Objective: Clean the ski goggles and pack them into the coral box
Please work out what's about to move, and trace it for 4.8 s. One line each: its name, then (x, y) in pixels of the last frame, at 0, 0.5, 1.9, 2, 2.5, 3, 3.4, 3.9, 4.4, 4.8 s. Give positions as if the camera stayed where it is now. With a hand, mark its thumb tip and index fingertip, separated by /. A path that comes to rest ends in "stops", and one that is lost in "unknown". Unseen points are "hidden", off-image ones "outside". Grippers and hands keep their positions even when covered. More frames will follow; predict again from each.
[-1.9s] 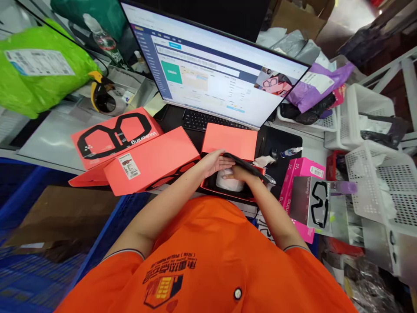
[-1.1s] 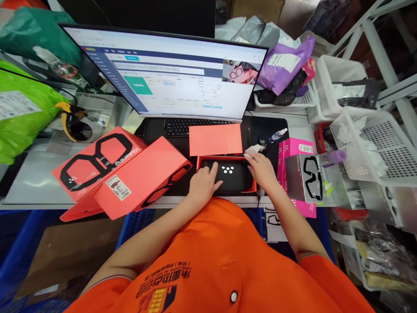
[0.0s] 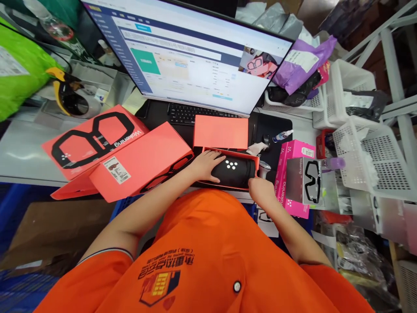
plain coral cardboard tray lid: (221, 132) (221, 132) (221, 132) (221, 132) (221, 132) (221, 132) (221, 132) (221, 133) (237, 123) (251, 134)
left hand: (219, 181)/(225, 157) (217, 182)/(225, 157) (256, 170)/(250, 178) (256, 168)/(252, 175) (256, 159)/(258, 163) (210, 179)/(207, 173) (209, 178)/(209, 174) (205, 137)/(195, 124) (212, 125)/(203, 116) (219, 138)/(217, 118)
right hand: (253, 183)/(250, 186) (242, 186)/(243, 189) (248, 188)/(246, 190) (243, 189)/(242, 191) (210, 166)/(213, 174) (212, 164)/(214, 169) (215, 140)/(214, 147) (244, 137)/(252, 131) (263, 129)/(262, 129) (255, 166)/(291, 126)

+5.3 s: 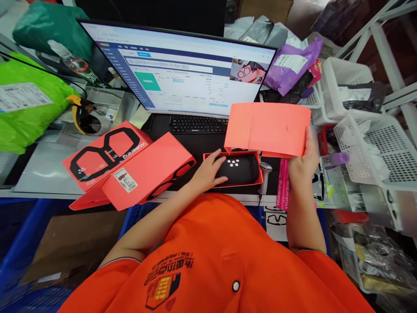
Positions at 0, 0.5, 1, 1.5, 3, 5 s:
black zippered goggle case: (233, 170) (234, 172) (237, 180) stops
plain coral cardboard tray lid: (268, 129) (269, 142) (237, 151) (227, 147) (234, 151) (233, 154)
left hand: (227, 177)/(226, 157) (226, 187)/(227, 185) (215, 177)/(201, 148) (200, 171)/(201, 173) (206, 174)/(205, 171) (210, 172)/(211, 170)
right hand: (295, 149)/(308, 127) (298, 158)/(310, 140) (271, 160)/(273, 139) (263, 159)/(266, 137) (272, 166)/(271, 149) unknown

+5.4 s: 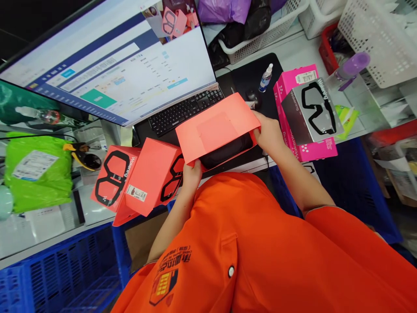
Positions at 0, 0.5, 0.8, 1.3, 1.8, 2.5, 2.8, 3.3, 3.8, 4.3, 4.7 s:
coral inner cardboard tray: (226, 157) (226, 161) (226, 156) (226, 150) (233, 145) (237, 144) (238, 145) (237, 149) (234, 150) stops
plain coral cardboard tray lid: (218, 128) (216, 133) (217, 140) (220, 140) (227, 141) (232, 139) (232, 141) (232, 144) (228, 145) stops
coral goggle box with flaps: (152, 177) (152, 177) (152, 177) (152, 177) (152, 177) (152, 179) (153, 178) (124, 206) (147, 186) (131, 183) (134, 187)
left hand: (197, 159)/(199, 156) (196, 161)/(198, 154) (208, 165)/(203, 156) (194, 150)/(186, 139) (194, 165)/(189, 158) (162, 202)/(151, 198) (165, 195)/(157, 189) (145, 210)/(144, 207) (163, 201)/(165, 199) (143, 194)/(149, 187) (151, 195)/(154, 188)
right hand: (257, 126)/(246, 109) (255, 136)/(247, 122) (255, 140)/(248, 126) (249, 126)/(246, 114) (243, 132)/(251, 115) (234, 116)/(239, 118) (239, 122)/(241, 121) (245, 134)/(241, 127) unknown

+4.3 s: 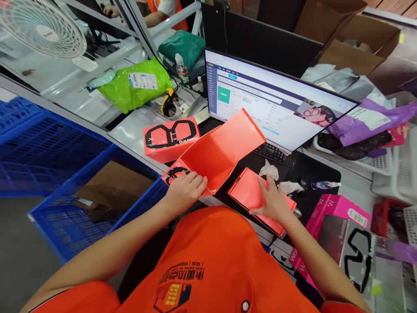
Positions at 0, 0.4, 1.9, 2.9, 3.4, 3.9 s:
coral inner cardboard tray: (259, 206) (260, 205) hidden (278, 235) (279, 234) (271, 215)
plain coral cardboard tray lid: (263, 200) (263, 199) hidden (283, 209) (285, 215) (271, 204)
coral goggle box with flaps: (202, 165) (199, 169) (197, 179) (198, 177) (203, 176) (202, 174)
left hand: (200, 180)/(205, 178) (204, 186)/(209, 183) (216, 211)/(219, 211) (223, 215)/(227, 209) (229, 183)/(226, 186) (217, 195)/(221, 190)

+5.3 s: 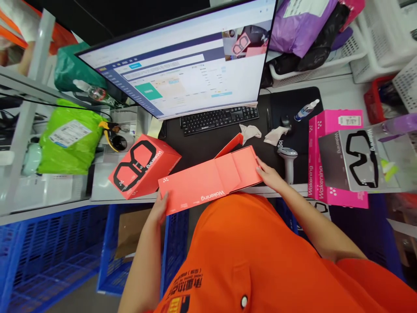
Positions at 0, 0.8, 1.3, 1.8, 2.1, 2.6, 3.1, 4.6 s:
coral inner cardboard tray: (244, 172) (233, 167) (220, 162) (205, 177) (205, 177) hidden hidden hidden
coral goggle box with flaps: (195, 186) (193, 185) (216, 167) (203, 180) (202, 180) (204, 182) (206, 178) (201, 177)
right hand: (254, 166)/(253, 158) (229, 176)/(216, 182) (213, 199)/(201, 186) (220, 224)/(206, 219) (235, 211)/(221, 209) (225, 209)/(214, 204) (220, 140)/(217, 123) (228, 192)/(212, 189)

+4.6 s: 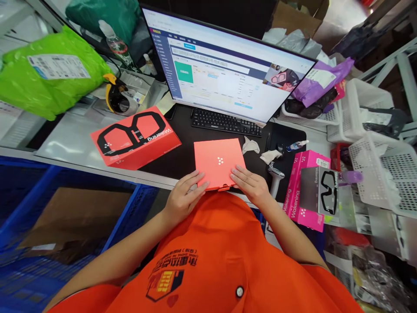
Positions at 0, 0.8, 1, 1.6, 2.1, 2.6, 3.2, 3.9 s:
left hand: (201, 192)/(210, 184) (203, 196)/(209, 190) (213, 200)/(208, 193) (215, 192)/(212, 187) (213, 191)/(211, 188) (219, 192)/(213, 185) (218, 191)/(220, 180) (206, 174)/(210, 163)
right hand: (237, 185)/(228, 177) (232, 196)/(223, 185) (227, 198)/(221, 188) (226, 197)/(222, 195) (227, 199)/(220, 200) (227, 196)/(225, 196) (230, 198)/(225, 198) (253, 178)/(249, 177)

